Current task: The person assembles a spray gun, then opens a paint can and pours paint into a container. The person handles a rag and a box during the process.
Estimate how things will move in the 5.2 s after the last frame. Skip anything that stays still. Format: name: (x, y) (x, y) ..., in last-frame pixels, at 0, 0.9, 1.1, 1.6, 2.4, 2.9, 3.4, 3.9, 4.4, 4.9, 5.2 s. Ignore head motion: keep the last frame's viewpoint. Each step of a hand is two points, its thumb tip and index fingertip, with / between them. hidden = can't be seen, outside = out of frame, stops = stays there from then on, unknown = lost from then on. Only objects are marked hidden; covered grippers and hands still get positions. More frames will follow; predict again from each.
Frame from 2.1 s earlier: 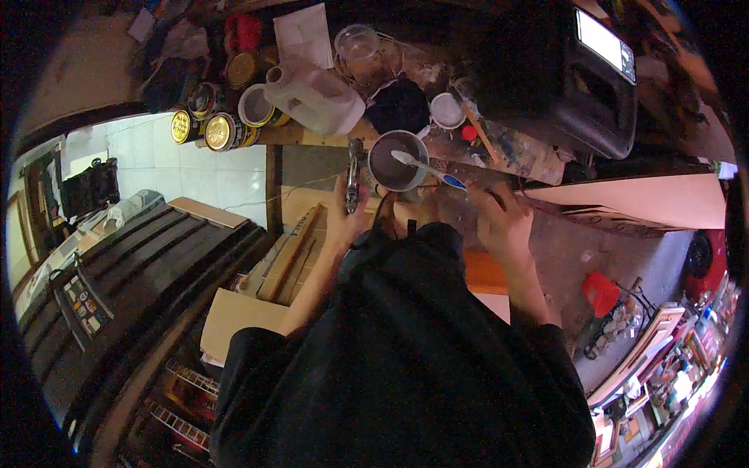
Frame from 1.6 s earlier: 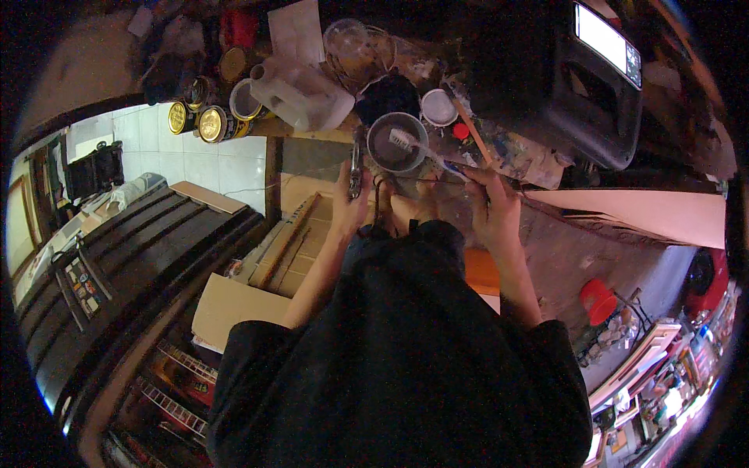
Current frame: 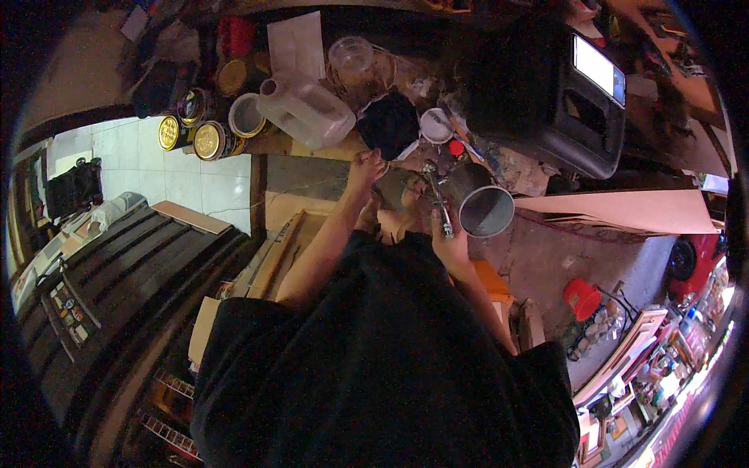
metal spray gun with cup: (456, 205) (444, 232) (465, 234) (512, 240) (566, 247) (588, 252) (611, 290) (637, 312) (651, 310) (677, 309) (688, 321)
gray and navy layered rag: (389, 125) (463, 180) (501, 211) (575, 269) (575, 269) (610, 289) (605, 320) (624, 331) (636, 324) (667, 321) (678, 330)
left hand: (376, 149)/(374, 151) (410, 242)/(411, 222) (459, 276)/(474, 260) (523, 304)/(532, 256) (565, 269)/(573, 247) (572, 260)/(583, 247) (590, 277)/(609, 264) (620, 305)/(636, 296) (642, 305)/(653, 293) (666, 303)/(677, 298) (684, 309)/(692, 309)
right hand: (433, 216)/(438, 204) (409, 243)/(423, 218) (419, 248)/(445, 220) (500, 266)/(512, 257) (585, 318)/(604, 310) (604, 313)/(615, 295) (600, 324)/(618, 298) (641, 335)/(635, 319) (636, 337)/(649, 317) (677, 331)/(676, 311) (680, 339)/(687, 325)

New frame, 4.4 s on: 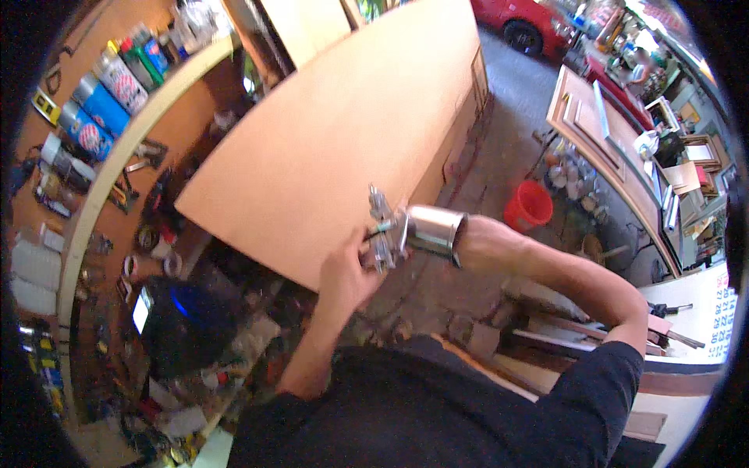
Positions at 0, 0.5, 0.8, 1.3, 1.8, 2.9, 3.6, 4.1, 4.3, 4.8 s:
metal spray gun with cup: (404, 232) (406, 159) (474, 89) (521, 65) (519, 82) (515, 54) (504, 54) (500, 53) (490, 58) (478, 71)
gray and navy layered rag: (460, 240) (467, 159) (517, 104) (557, 69) (550, 102) (535, 91) (511, 94) (501, 100) (497, 103) (487, 109)
left hand: (385, 258)/(369, 232) (391, 196)/(370, 172) (442, 113)/(436, 90) (497, 85)/(491, 76) (499, 92)/(495, 77) (496, 51)/(498, 36) (479, 51)/(486, 39) (474, 52)/(479, 41) (467, 60)/(465, 49) (458, 79)/(457, 68)
right hand: (441, 275)/(422, 231) (448, 152)/(427, 148) (512, 108)/(488, 87) (553, 64)/(531, 59) (550, 104)/(540, 92) (535, 69)/(510, 68) (521, 89)/(487, 60) (513, 92)/(489, 55) (509, 96)/(480, 65) (496, 104)/(469, 80)

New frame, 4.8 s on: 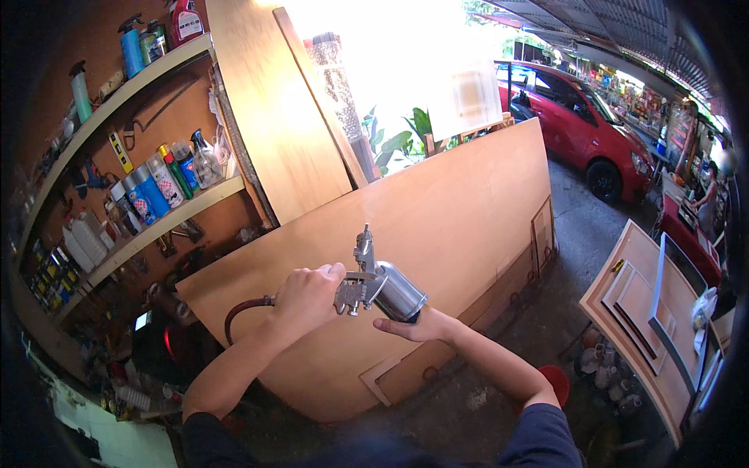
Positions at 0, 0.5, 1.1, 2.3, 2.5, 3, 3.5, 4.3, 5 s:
metal spray gun with cup: (374, 283) (376, 285) (386, 282) (380, 283) (393, 285) (389, 272) (372, 288) (362, 294) (362, 293)
gray and navy layered rag: (414, 316) (412, 318) (435, 314) (440, 324) (441, 326) (441, 306) (418, 325) (404, 332) (405, 332)
left hand: (337, 292)/(332, 282) (341, 296)/(334, 286) (355, 302)/(354, 265) (342, 282)/(348, 264) (356, 287)/(354, 261) (345, 281)/(348, 258) (323, 295)/(330, 278) (316, 303)/(320, 284) (317, 304)/(319, 286)
right hand: (376, 325)/(370, 289) (383, 326)/(377, 282) (406, 327)/(396, 275) (394, 329)/(379, 296) (418, 303)/(407, 284) (398, 319)/(393, 274) (377, 336)/(370, 288) (369, 339)/(364, 299) (370, 344)/(361, 293)

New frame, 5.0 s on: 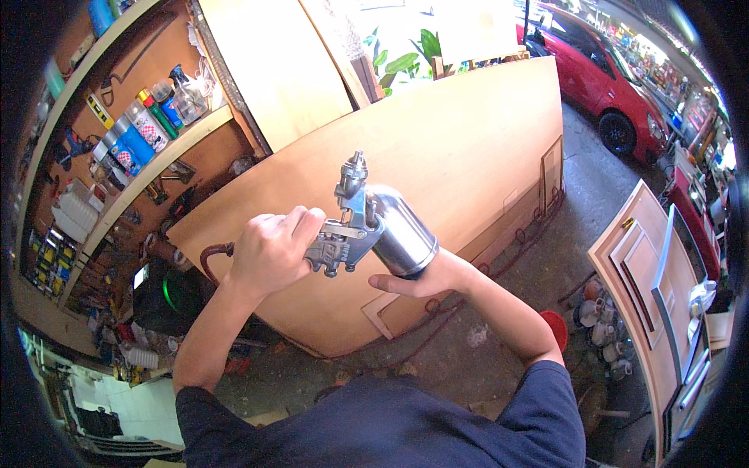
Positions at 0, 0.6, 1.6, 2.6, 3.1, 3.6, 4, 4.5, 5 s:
metal spray gun with cup: (367, 227) (362, 234) (360, 212) (279, 253) (283, 255) (353, 244) (364, 237) (332, 247) (277, 302)
gray and navy layered rag: (417, 274) (414, 277) (409, 248) (439, 292) (432, 278) (406, 270) (403, 267) (377, 269) (317, 325)
left hand: (314, 242)/(316, 221) (312, 249)/(314, 227) (311, 225)/(319, 195) (266, 261)/(260, 243) (267, 269)/(259, 247) (316, 258)/(325, 227) (309, 255)/(334, 211) (290, 271)/(307, 226) (281, 314)/(270, 289)
right hand: (376, 287)/(366, 226) (374, 287)/(365, 235) (391, 253)/(381, 229) (484, 279)/(449, 269) (475, 284)/(446, 267) (380, 304)/(395, 256) (371, 293)/(368, 235) (346, 290)/(336, 239) (341, 321)/(326, 301)

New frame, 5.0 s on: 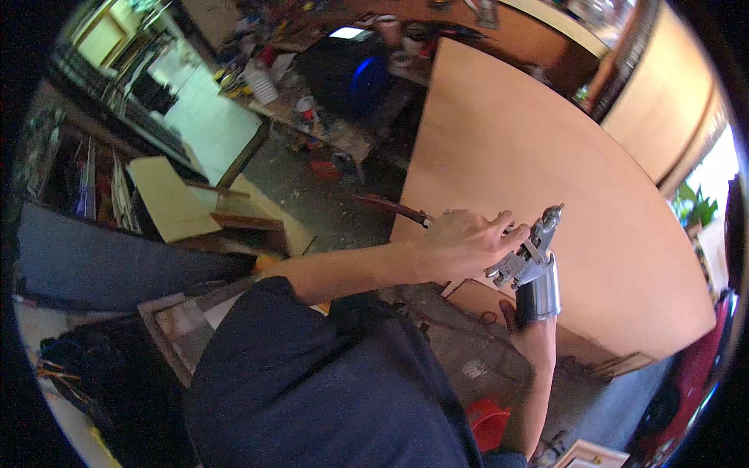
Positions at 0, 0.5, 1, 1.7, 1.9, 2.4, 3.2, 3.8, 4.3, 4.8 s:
metal spray gun with cup: (532, 263) (322, 123) (229, 134) (283, 88) (296, 88) (310, 91) (297, 85) stops
gray and navy layered rag: (529, 318) (385, 163) (347, 159) (357, 142) (355, 144) (339, 122) stops
blue cardboard box sleeve: hidden hidden hidden hidden hidden hidden hidden (238, 16) (253, 18) (223, 24)
white flap box with brown paper lining: hidden hidden hidden hidden hidden hidden hidden (232, 21) (219, 28) (207, 37)
left hand: (494, 250)/(518, 228) (329, 147)/(322, 129) (253, 157)/(255, 162) (287, 115)/(281, 115) (299, 113)/(292, 112) (316, 118)/(311, 110) (294, 129)/(295, 125) (236, 33)/(234, 32) (251, 26)/(249, 24) (210, 38)/(209, 39)
right hand: (506, 305)/(520, 281) (423, 144)/(413, 153) (380, 157)/(370, 157) (360, 161)/(361, 171) (363, 177)/(366, 188) (319, 200)/(331, 198) (297, 130)/(304, 133) (236, 67)/(243, 65) (227, 64)/(231, 64) (227, 53)/(236, 46)

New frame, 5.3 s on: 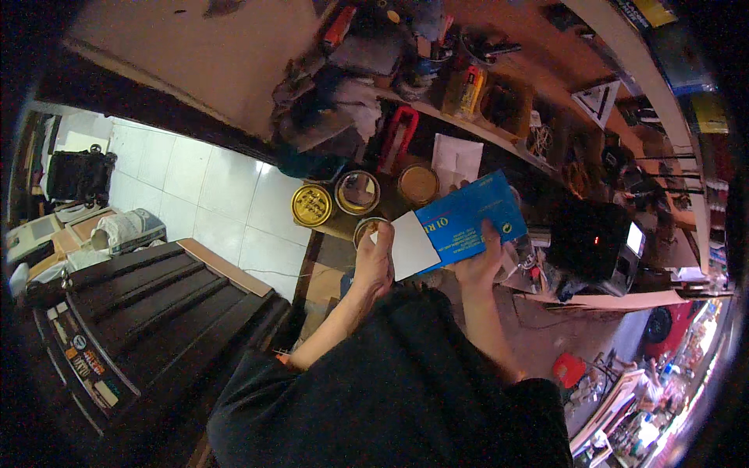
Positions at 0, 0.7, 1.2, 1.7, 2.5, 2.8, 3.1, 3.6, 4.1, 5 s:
blue cardboard box sleeve: (470, 218) (554, 240) (589, 313) (607, 364) (566, 392) (561, 391) (552, 396) (551, 391) (524, 385) (570, 420)
white flap box with brown paper lining: (407, 245) (472, 222) (543, 253) (600, 315) (583, 337) (574, 336) (555, 345) (565, 334) (538, 332) (570, 351)
left hand: (385, 225)/(391, 231) (469, 269)/(447, 177) (500, 237)/(539, 212) (574, 299)/(608, 282) (574, 306)/(594, 316) (562, 309)/(584, 314) (538, 318)/(557, 312) (547, 303)/(573, 309) (526, 294)/(542, 295) (572, 302)/(595, 327)
right hand: (480, 223)/(484, 203) (582, 278)/(564, 210) (600, 362)/(610, 299) (599, 399)/(615, 354) (578, 357)/(586, 345) (573, 360)/(576, 350) (554, 385)/(551, 381) (567, 367)/(567, 359) (543, 380)/(567, 356) (572, 400)/(574, 386)

